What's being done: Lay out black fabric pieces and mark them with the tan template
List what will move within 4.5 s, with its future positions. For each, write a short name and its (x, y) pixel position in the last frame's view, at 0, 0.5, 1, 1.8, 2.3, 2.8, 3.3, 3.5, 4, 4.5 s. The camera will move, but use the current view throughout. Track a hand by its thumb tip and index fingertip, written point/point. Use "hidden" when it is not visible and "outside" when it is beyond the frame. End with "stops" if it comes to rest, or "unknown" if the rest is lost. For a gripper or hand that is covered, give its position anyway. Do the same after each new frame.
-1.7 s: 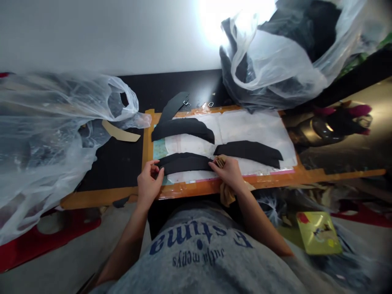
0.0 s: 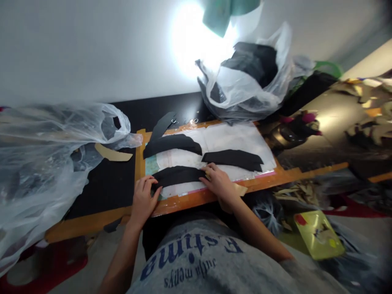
curved black fabric piece: (179, 176) (206, 181) (196, 183) stops
bunch of tan paper strips: (232, 196) (234, 200) (270, 187) (249, 182) (241, 199) (225, 213) (222, 213) (218, 215) (212, 218) (212, 217)
curved tan template strip: (113, 154) (113, 154) (113, 154) (117, 168) (174, 182) (197, 199) (203, 201) (202, 202) stops
left hand: (159, 186)/(157, 184) (183, 185)/(180, 182) (142, 166)/(144, 158) (137, 167)/(139, 160) (169, 183)/(173, 175) (188, 195)/(195, 193) (189, 203)/(203, 201) (193, 209)/(208, 205) (194, 214)/(203, 212) (189, 211)/(201, 209)
right hand: (202, 178)/(201, 170) (214, 177)/(212, 176) (261, 161)/(262, 154) (215, 158)/(220, 158) (210, 172)/(213, 168) (200, 199)/(200, 199) (203, 205)/(205, 202) (203, 204)/(203, 204) (201, 205)/(199, 205) (200, 203)/(199, 204)

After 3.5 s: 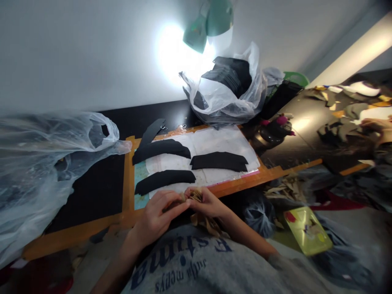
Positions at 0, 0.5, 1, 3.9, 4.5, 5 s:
curved black fabric piece: (164, 179) (164, 179) (164, 179) hidden (175, 187) (167, 184)
bunch of tan paper strips: (202, 212) (196, 216) (196, 215) (211, 205) (208, 196) (202, 196)
left hand: (178, 208)/(191, 203) (179, 212)/(187, 211) (175, 211)/(185, 207) unknown
right hand: (187, 203)/(189, 203) (185, 204)/(185, 205) (184, 202)/(184, 204) (187, 199)/(187, 180) (197, 179)/(197, 169) (183, 179)/(185, 169)

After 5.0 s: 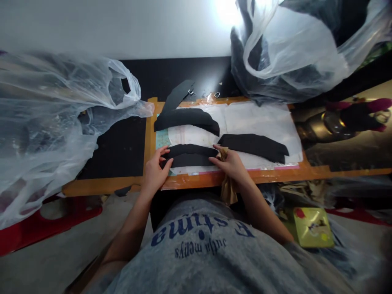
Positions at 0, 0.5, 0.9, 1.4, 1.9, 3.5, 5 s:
curved black fabric piece: (190, 159) (193, 177) (192, 163) (192, 162) (191, 161) (194, 160) (250, 185)
bunch of tan paper strips: (227, 180) (232, 190) (227, 178) (225, 178) (222, 173) hidden hidden
left hand: (171, 159)/(167, 147) (172, 177)/(171, 167) (172, 163)/(171, 158) (172, 161)/(172, 158) (173, 161)/(168, 156) (195, 173)/(192, 157) (234, 194)/(230, 186)
right hand: (210, 158)/(211, 146) (216, 176)/(216, 157) (214, 167)/(217, 153) (214, 165)/(216, 153) (213, 166)/(213, 154) (205, 191)/(203, 177) (247, 192)/(243, 187)

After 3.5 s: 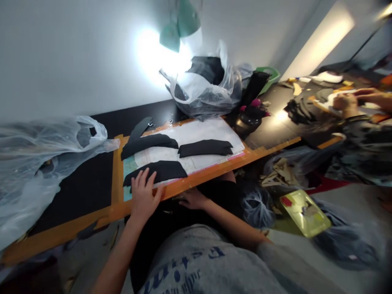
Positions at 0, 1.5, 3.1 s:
curved black fabric piece: (159, 171) (190, 165) (137, 232)
left hand: (162, 183)/(157, 170) (184, 178)/(179, 172) (95, 213)/(124, 202)
right hand: (184, 204)/(179, 191) (190, 172)/(189, 171) (175, 221)/(172, 204)

